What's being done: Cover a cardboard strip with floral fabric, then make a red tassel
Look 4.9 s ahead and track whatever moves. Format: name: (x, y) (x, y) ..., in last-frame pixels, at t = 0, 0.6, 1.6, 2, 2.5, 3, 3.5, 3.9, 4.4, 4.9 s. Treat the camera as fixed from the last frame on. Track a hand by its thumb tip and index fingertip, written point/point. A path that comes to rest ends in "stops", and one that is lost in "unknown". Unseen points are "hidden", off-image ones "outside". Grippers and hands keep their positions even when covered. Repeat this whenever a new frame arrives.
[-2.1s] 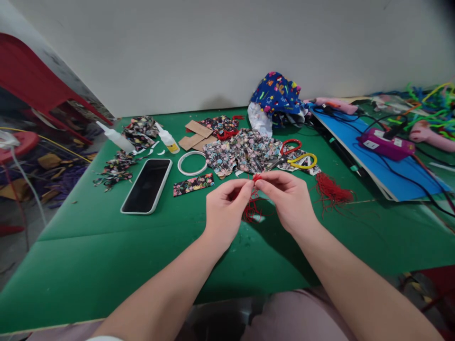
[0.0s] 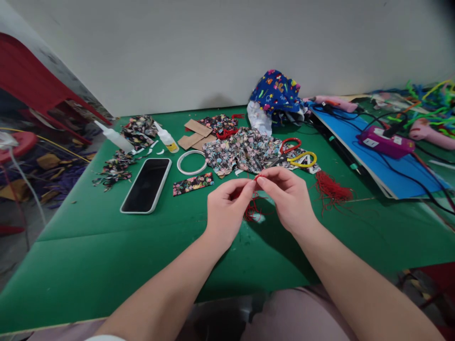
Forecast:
right hand: (260, 180)/(260, 179) (260, 180)/(260, 176) (261, 176)/(257, 174) (260, 178)/(256, 175) (260, 177)/(257, 176) (261, 176)/(260, 177) (268, 173)/(263, 169) (263, 177)/(263, 173) (265, 177)/(264, 174) (264, 179)/(263, 178)

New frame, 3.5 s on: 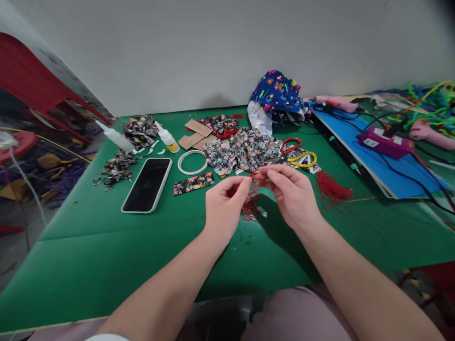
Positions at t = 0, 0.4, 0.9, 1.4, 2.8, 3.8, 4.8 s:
red thread bundle (tassel): (255, 182) (255, 182) (254, 182) (254, 182) (253, 182) (245, 178) (256, 181)
left hand: (251, 179)/(252, 182) (250, 179)/(252, 181) (250, 179)/(252, 182) (251, 179)/(252, 181) (250, 179)/(252, 180) (240, 173)/(244, 176) (254, 182)/(256, 183)
right hand: (269, 172)/(264, 169) (264, 176)/(264, 173) (266, 177)/(265, 174) (265, 179)/(264, 177) (263, 177)/(262, 176) (260, 178)/(253, 172) (258, 182)/(259, 178)

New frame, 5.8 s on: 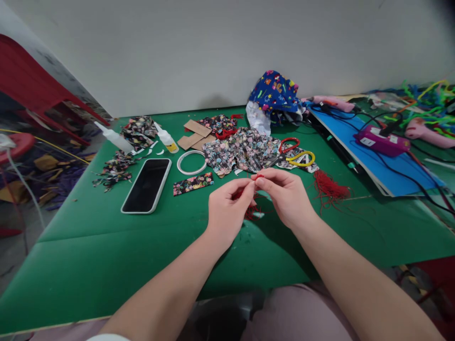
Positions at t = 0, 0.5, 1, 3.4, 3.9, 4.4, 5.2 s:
red thread bundle (tassel): (256, 180) (257, 179) (258, 183) (240, 195) (241, 193) (270, 188) (283, 186)
right hand: (257, 182)/(257, 178) (257, 181)/(259, 179) (264, 172)/(265, 172) (243, 177)/(245, 178) (243, 175)/(245, 176) (274, 168)/(276, 168) (289, 168)/(285, 167)

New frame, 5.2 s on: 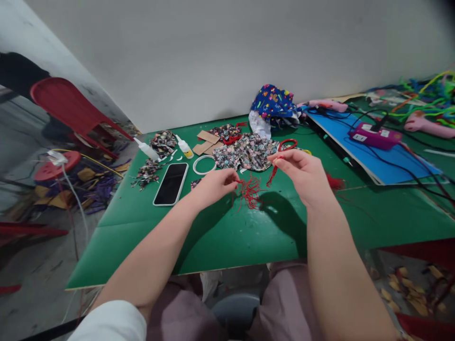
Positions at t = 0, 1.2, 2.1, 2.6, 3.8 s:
red thread bundle (tassel): (273, 174) (247, 189) (255, 193) (256, 195) (260, 195)
left hand: (237, 184)/(238, 185) (246, 181)/(245, 176) (250, 183)/(257, 177) (248, 186)/(247, 188) (232, 176)/(229, 185)
right hand: (276, 161)/(274, 160) (251, 191)/(252, 192) (257, 191)/(258, 192) (256, 192)/(257, 193) (259, 187)/(261, 188)

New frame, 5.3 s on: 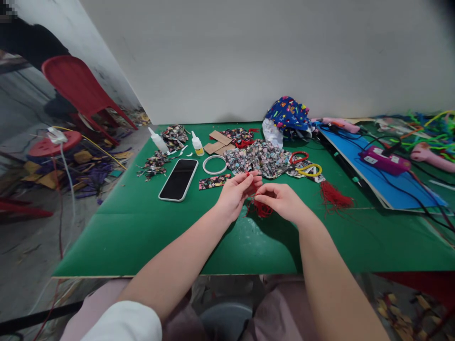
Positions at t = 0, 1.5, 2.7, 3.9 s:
red thread bundle (tassel): (257, 201) (266, 182) (273, 182) (309, 177)
left hand: (254, 175)/(257, 173) (266, 190)/(270, 196) (270, 193)/(273, 197) (250, 172)/(255, 176)
right hand: (255, 198)/(256, 202) (274, 178)/(274, 179) (281, 173)/(283, 174) (325, 165)/(329, 164)

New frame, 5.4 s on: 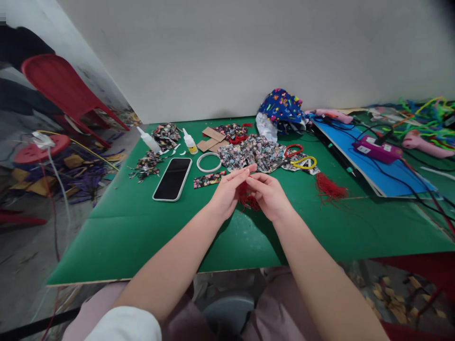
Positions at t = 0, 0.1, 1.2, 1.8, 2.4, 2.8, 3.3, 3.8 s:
red thread bundle (tassel): (244, 191) (244, 192) (253, 187) (251, 188) (257, 188) stops
left hand: (251, 171)/(255, 166) (250, 172)/(256, 167) (253, 176)/(250, 165) (255, 178)/(255, 178) (253, 173)/(253, 176) (251, 171)/(251, 174) (250, 175)/(254, 173) (252, 178)/(258, 167)
right hand: (247, 179)/(249, 181) (247, 180)/(250, 182) (255, 176)/(255, 174) (259, 173)/(259, 172) (261, 172)/(260, 169) (258, 173)/(257, 171) stops

